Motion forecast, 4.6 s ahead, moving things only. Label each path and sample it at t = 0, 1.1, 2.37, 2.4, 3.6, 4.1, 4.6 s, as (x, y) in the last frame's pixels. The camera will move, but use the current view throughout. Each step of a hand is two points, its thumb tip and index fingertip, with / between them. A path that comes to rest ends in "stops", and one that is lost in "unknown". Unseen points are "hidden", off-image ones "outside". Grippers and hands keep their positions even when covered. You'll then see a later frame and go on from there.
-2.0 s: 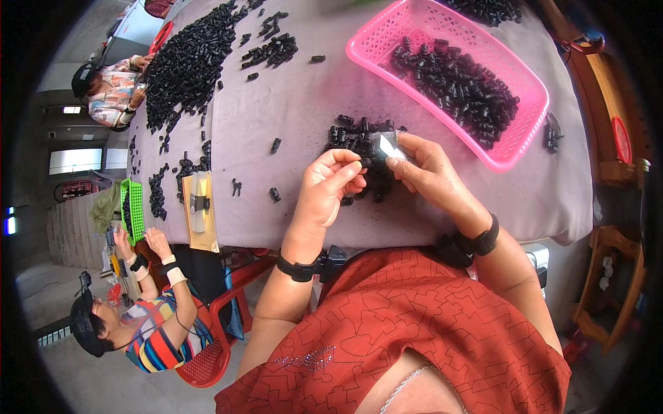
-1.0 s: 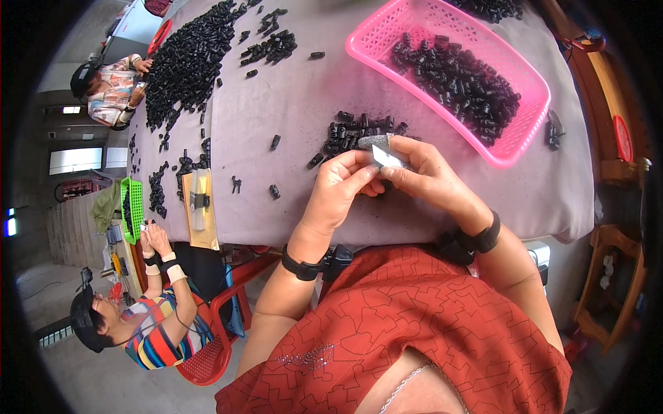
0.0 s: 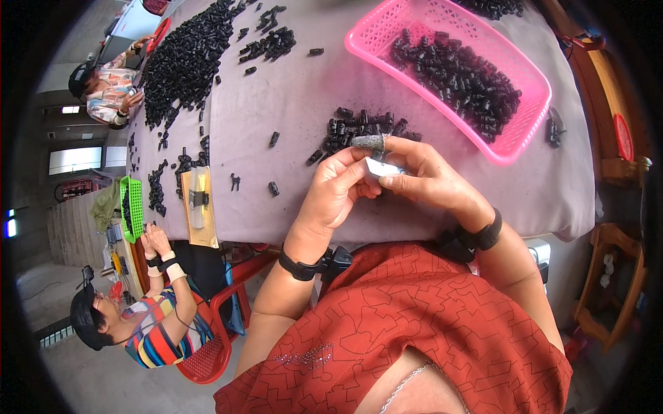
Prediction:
small shiny trimming blade: (381, 169) (383, 180) (387, 159) (387, 161) (386, 170) (383, 183) (382, 186)
small black plastic part: (374, 158) (370, 181) (349, 166) (349, 166) (368, 172) (367, 179) (365, 178)
left hand: (362, 158)/(375, 152) (360, 172)/(371, 168) (338, 160)/(352, 150) (338, 159)/(351, 149) (361, 166)/(366, 151) (357, 164)/(362, 148) (356, 164)/(361, 147)
right hand: (381, 176)/(363, 151) (381, 192)/(362, 166) (386, 172)/(373, 162) (386, 174)/(372, 161) (386, 181)/(367, 169) (385, 196)/(364, 173) (384, 197)/(364, 173)

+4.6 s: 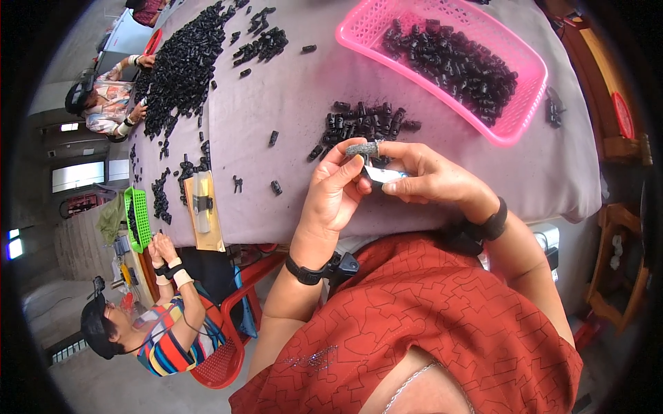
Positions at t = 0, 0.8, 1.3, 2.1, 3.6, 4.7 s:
small shiny trimming blade: (383, 176) (388, 161) (397, 150) (423, 138) (382, 181) (384, 181)
small black plastic part: (367, 170) (374, 162) (378, 147) hidden hidden hidden
small black plastic part: hidden hidden hidden (341, 188) (365, 168) (367, 179)
left hand: (356, 157)/(360, 139) (365, 152)/(369, 136) (366, 137)/(372, 121) (335, 130)/(337, 111) (359, 165)/(368, 158) (363, 172)/(374, 169)
right hand: (387, 187)/(364, 165) (390, 175)/(367, 152) (399, 162)/(375, 138) (421, 148)/(416, 146) (385, 191)/(369, 154) (385, 196)/(368, 166)

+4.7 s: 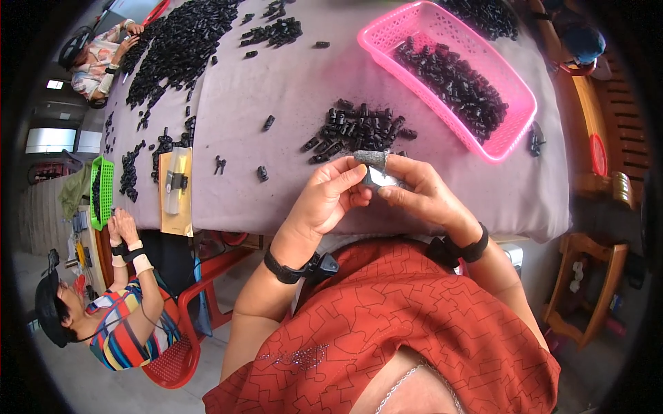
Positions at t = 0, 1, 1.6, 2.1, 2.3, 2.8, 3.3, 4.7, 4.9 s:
small shiny trimming blade: (381, 179) (388, 174) (380, 184) (381, 183) (383, 177) (381, 184) (382, 184) (399, 153) (398, 156)
small black plastic part: (368, 174) (358, 164) (368, 169) (367, 174) (368, 175) (368, 176) (369, 174) hidden hidden
left hand: (360, 168)/(369, 167) (350, 161)/(361, 152) (357, 161)/(359, 149) (359, 165)/(363, 150) (360, 166)/(364, 149) (360, 164)/(364, 148) (361, 165)/(364, 148) (328, 115)/(331, 103) (313, 149)/(311, 143)
right hand: (382, 192)/(366, 163) (386, 187)/(374, 148) (381, 195)/(367, 153) (381, 194)/(365, 161) (384, 188)/(365, 164) (382, 195)/(363, 159) (383, 193)/(362, 160) (396, 168)/(394, 168) (396, 164)/(396, 167)

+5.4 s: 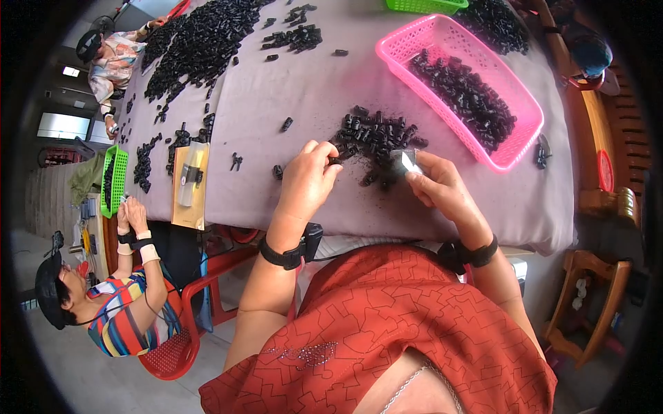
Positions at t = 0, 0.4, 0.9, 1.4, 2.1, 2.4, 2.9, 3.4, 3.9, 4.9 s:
small shiny trimming blade: (410, 165) (411, 164) (399, 184) (398, 184) (405, 174) (404, 175) (403, 178) (402, 174) (405, 171) (404, 169)
small black plastic part: (335, 160) (342, 154) (389, 170) stops
left hand: (338, 166)/(334, 154) (344, 159)/(340, 153) (381, 162)/(387, 166) (381, 164)/(390, 168) (379, 165)/(387, 170) (378, 163)/(386, 167) (381, 168)/(388, 172) (380, 170)/(387, 171) (379, 168)/(384, 168) (379, 170)/(386, 163)
right hand: (408, 172)/(409, 177) (409, 174)/(405, 173) (400, 197)/(387, 154) (400, 197)/(386, 157) (404, 182)/(390, 168) (404, 187)/(391, 157) (403, 190)/(387, 164) (401, 185)/(388, 168) (402, 181)/(390, 167) (404, 180)/(391, 165)

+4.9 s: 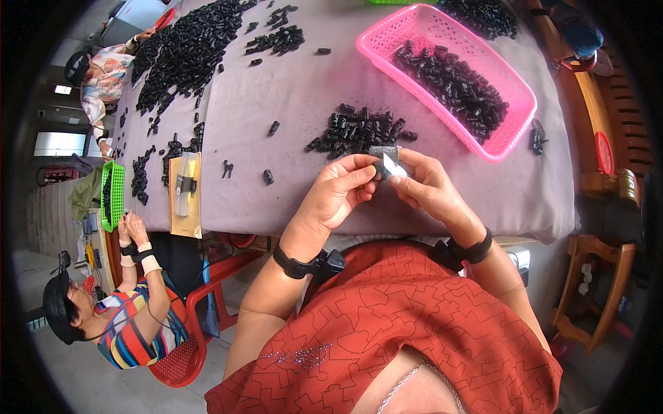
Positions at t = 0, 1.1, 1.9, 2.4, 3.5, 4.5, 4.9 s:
small black plastic part: (379, 168) (378, 169) (376, 169) hidden (370, 168) (373, 172) (365, 174)
right hand: (393, 177)/(379, 162) (391, 175)/(381, 167) (390, 176)/(381, 170) (390, 177)/(382, 169) (391, 191)/(378, 154) (392, 186)/(375, 163) (393, 182)/(381, 169)

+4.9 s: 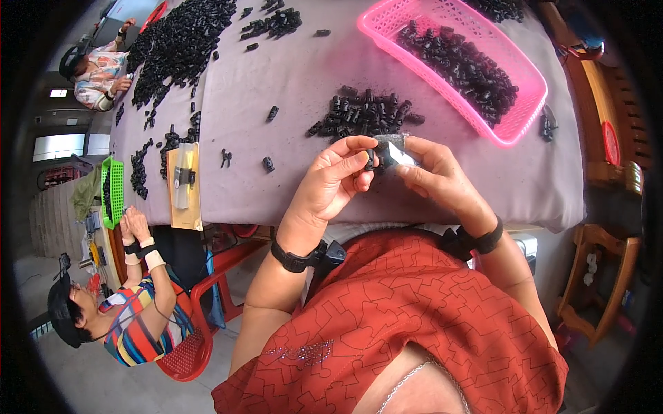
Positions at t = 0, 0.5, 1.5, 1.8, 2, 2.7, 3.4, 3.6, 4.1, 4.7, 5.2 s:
small shiny trimming blade: (400, 156) (401, 154) (425, 141) (422, 142) (418, 144) (411, 154) (391, 165) (395, 164) stops
small black plastic part: hidden hidden hidden hidden (337, 134) (331, 133) (374, 148) (380, 149) (394, 151) (390, 146) (387, 152)
left hand: (361, 155)/(370, 143) (362, 153)/(373, 139) (360, 77)/(365, 69) (335, 137)/(330, 123) (337, 141)/(333, 128) (330, 140)/(327, 130) (364, 144)/(377, 143) (369, 144)/(384, 145) (381, 144)/(396, 147) (381, 143)/(390, 145) (377, 145)/(388, 150)
right hand: (400, 168)/(387, 154) (401, 165)/(390, 154) (425, 155)/(415, 146) (421, 155)/(417, 152) (418, 156)/(416, 154) (412, 171)/(418, 166) (392, 175)/(380, 141) (395, 174)/(382, 143) (402, 173)/(388, 139) (397, 166)/(385, 133) (399, 169)/(385, 142)

